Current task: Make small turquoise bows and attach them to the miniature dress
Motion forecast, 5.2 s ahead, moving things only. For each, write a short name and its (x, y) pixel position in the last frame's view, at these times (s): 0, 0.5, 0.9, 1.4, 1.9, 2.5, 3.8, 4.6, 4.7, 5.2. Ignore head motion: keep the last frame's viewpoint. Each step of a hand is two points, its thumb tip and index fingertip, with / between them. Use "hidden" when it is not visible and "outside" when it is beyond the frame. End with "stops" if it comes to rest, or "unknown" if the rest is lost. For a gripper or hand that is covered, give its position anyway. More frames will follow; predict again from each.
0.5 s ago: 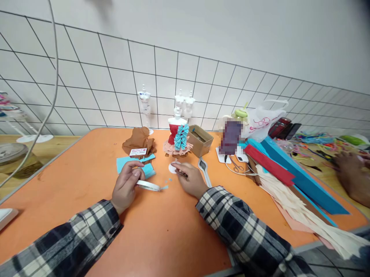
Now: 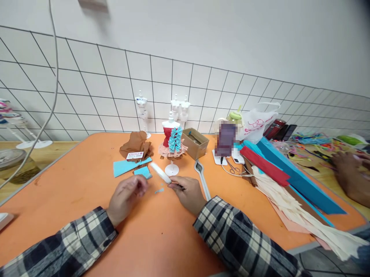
white double-sided tape roll: (161, 172) (151, 185) (155, 186) (162, 176) (154, 188) (153, 189) (168, 184) (158, 182) (153, 179) (145, 173)
small black thread snips: (178, 185) (176, 192) (177, 189) (175, 188) (176, 188) (175, 189) (174, 192) (173, 190) stops
left hand: (137, 178)/(146, 183) (155, 191)/(161, 189) (161, 198)/(162, 200) (159, 193)/(162, 193) (164, 200)/(164, 201) (163, 200)/(159, 201) (165, 189)/(164, 198) (160, 187)/(165, 182) (160, 183)/(162, 181) (156, 178)/(154, 175)
right hand: (169, 186)/(165, 183) (166, 193)/(165, 183) (163, 191)/(164, 187) (169, 190)/(170, 193) (167, 191)/(164, 188) (168, 194)/(167, 196) (166, 202)/(169, 202) (167, 199)/(169, 199) (166, 196)/(171, 198) (171, 190)/(167, 178)

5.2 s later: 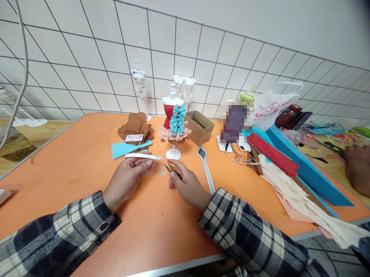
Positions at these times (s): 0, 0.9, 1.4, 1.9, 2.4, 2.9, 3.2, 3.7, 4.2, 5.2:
white double-sided tape roll: (143, 156) (146, 160) (149, 166) (150, 168) (149, 167) (149, 167) (149, 166) (148, 165) stops
small black thread snips: (175, 172) (172, 190) (170, 194) (168, 186) (166, 181) (167, 184) (169, 186) (169, 187) stops
left hand: (155, 163)/(154, 159) (145, 154)/(150, 158) (150, 159)/(155, 162) (152, 162)/(157, 165) (153, 162)/(157, 164) (153, 162)/(157, 164) (153, 162)/(156, 163) (151, 162)/(155, 162) stops
right hand: (171, 175)/(167, 162) (167, 174)/(166, 188) (163, 181)/(165, 195) (165, 177)/(166, 193) stops

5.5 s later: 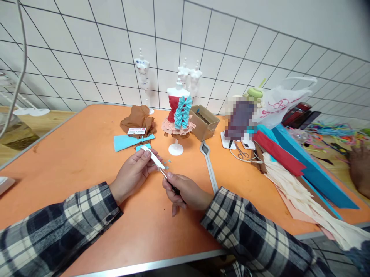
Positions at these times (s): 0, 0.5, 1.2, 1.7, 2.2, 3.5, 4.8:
white double-sided tape roll: (153, 156) (153, 157) (153, 157) (153, 157) (153, 157) (152, 156) (160, 160)
small black thread snips: (171, 183) (172, 183) (171, 180) (170, 181) (171, 181) (170, 180) (180, 167)
left hand: (152, 152)/(157, 154) (152, 153)/(158, 156) (153, 154)/(158, 156) (153, 154)/(158, 156) (153, 154)/(158, 156) (151, 152)/(156, 154) (168, 172)/(167, 159)
right hand: (166, 172)/(169, 189) (167, 171)/(168, 188) (167, 171)/(168, 187) (166, 172)/(169, 187) (166, 171)/(169, 187) (165, 172)/(170, 187) (169, 174)/(171, 174)

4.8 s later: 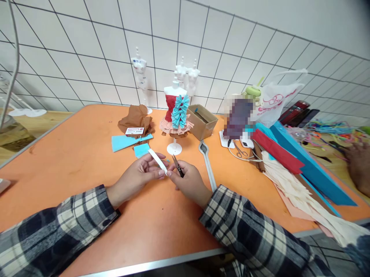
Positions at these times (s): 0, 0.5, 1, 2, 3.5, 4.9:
white double-sided tape roll: (158, 160) (158, 160) (152, 155) stops
small black thread snips: (178, 167) (178, 167) (175, 162) (166, 171) stops
left hand: (166, 171)/(165, 159) (166, 170)/(164, 158) (161, 164)/(158, 153) (162, 164)/(157, 152) (163, 166)/(158, 153) (164, 169)/(160, 152)
right hand: (167, 173)/(169, 174) (167, 174)/(169, 175) (171, 168)/(172, 170) (166, 172)/(169, 184) stops

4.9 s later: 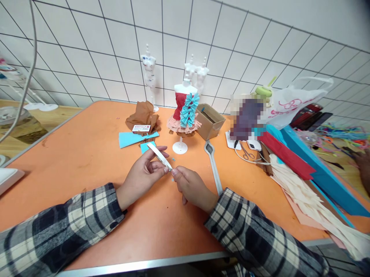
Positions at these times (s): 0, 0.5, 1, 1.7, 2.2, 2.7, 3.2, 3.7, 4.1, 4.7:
small black thread snips: (171, 169) (171, 168) (171, 169) (187, 163) (185, 167) (185, 164) (182, 165) (181, 164) (182, 165) (174, 170)
left hand: (171, 168)/(167, 150) (171, 168)/(166, 150) (169, 166)/(164, 145) (165, 155)/(164, 155) (171, 163)/(169, 159) (171, 164)/(169, 156) (166, 158)/(165, 152) (169, 162)/(164, 152) stops
right hand: (172, 171)/(176, 182) (172, 171)/(175, 182) (173, 172)/(174, 180) (175, 169)/(177, 168) (173, 172)/(176, 176) (175, 169)/(177, 172) (174, 169)/(175, 167) (174, 172)/(173, 168) (176, 172)/(174, 166) (177, 169)/(178, 185)

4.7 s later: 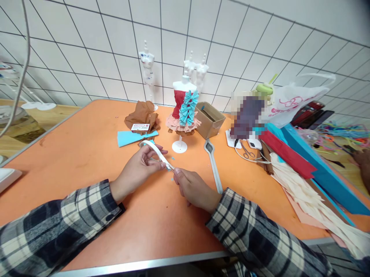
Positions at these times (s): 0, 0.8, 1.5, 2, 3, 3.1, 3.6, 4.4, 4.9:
white double-sided tape roll: (154, 154) (154, 154) (155, 155) (155, 155) (158, 156) (160, 158) (161, 156) (160, 158) (155, 152)
small black thread snips: (173, 169) (170, 170) (171, 169) (172, 169) (187, 165) (183, 167) (182, 169) (183, 167) (171, 171)
left hand: (168, 162)/(162, 151) (170, 165)/(163, 152) (171, 167)/(164, 154) (172, 168)/(164, 153) (171, 166)/(165, 148) (173, 169)/(167, 151) (172, 163)/(171, 148) (174, 171)/(169, 148) (170, 165)/(163, 143)
right hand: (176, 168)/(178, 184) (172, 173)/(179, 183) (171, 173)/(178, 182) (172, 173)/(179, 182) (180, 165)/(178, 162) (174, 171)/(174, 167) (175, 172)/(177, 176) (175, 172)/(176, 174) (176, 172)/(179, 184)

